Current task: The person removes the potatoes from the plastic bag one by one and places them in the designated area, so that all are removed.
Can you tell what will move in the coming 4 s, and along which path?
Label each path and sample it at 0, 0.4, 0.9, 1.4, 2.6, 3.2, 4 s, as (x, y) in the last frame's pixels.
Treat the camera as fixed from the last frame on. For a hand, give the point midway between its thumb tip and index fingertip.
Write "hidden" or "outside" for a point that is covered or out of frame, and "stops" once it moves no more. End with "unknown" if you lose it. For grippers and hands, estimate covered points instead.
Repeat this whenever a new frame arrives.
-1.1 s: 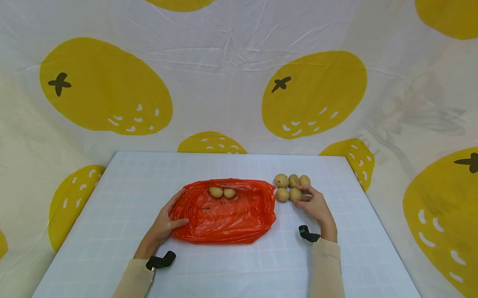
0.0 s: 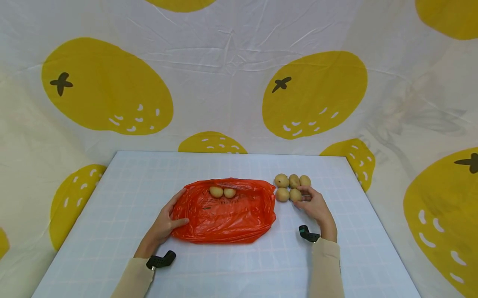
right hand: (296, 197) (295, 196) (301, 190) (290, 183) (233, 188) (221, 196) (225, 191)

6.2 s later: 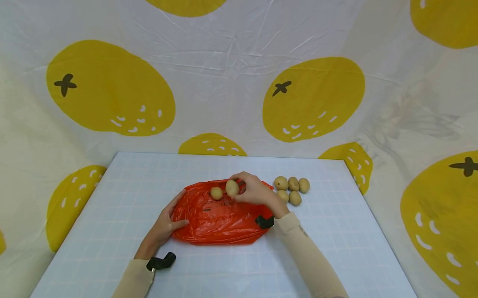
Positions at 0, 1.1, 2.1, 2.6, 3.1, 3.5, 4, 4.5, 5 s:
small yellow-brown potato: (232, 188) (267, 178) (294, 187) (300, 192) (302, 193) (306, 196) stops
right hand: (230, 190) (267, 180) (294, 189) (301, 192) (304, 194) (307, 196) (308, 199) stops

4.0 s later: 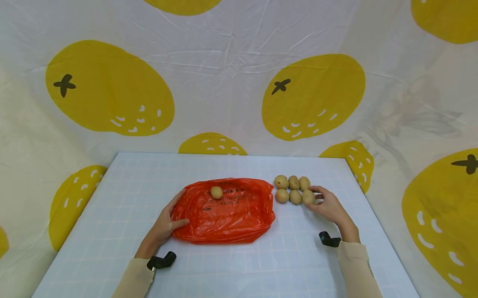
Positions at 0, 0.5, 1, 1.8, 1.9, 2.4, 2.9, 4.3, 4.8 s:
right hand: (309, 198) (308, 201) (308, 199) (307, 199) (307, 200) (307, 200) (307, 198) (256, 179) (236, 178)

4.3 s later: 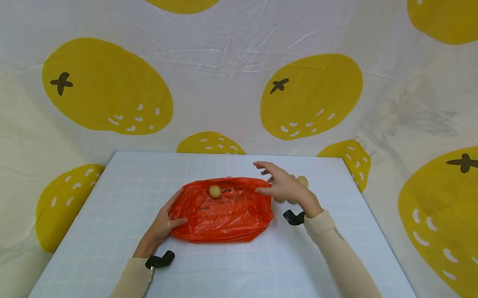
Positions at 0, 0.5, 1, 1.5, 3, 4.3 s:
right hand: (254, 178) (235, 177) (223, 182) (213, 191) stops

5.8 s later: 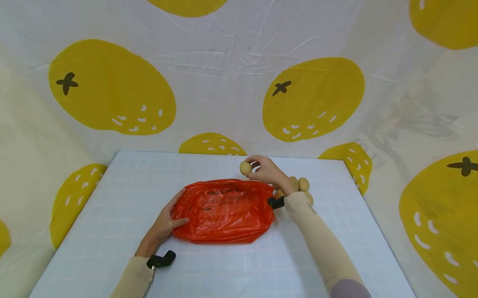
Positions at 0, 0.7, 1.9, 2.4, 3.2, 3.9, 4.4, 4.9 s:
small yellow-brown potato: (245, 168) (264, 166) (287, 170) (295, 173) (312, 180) (315, 187) stops
right hand: (245, 170) (263, 168) (288, 172) (296, 175) (312, 181) (316, 189) stops

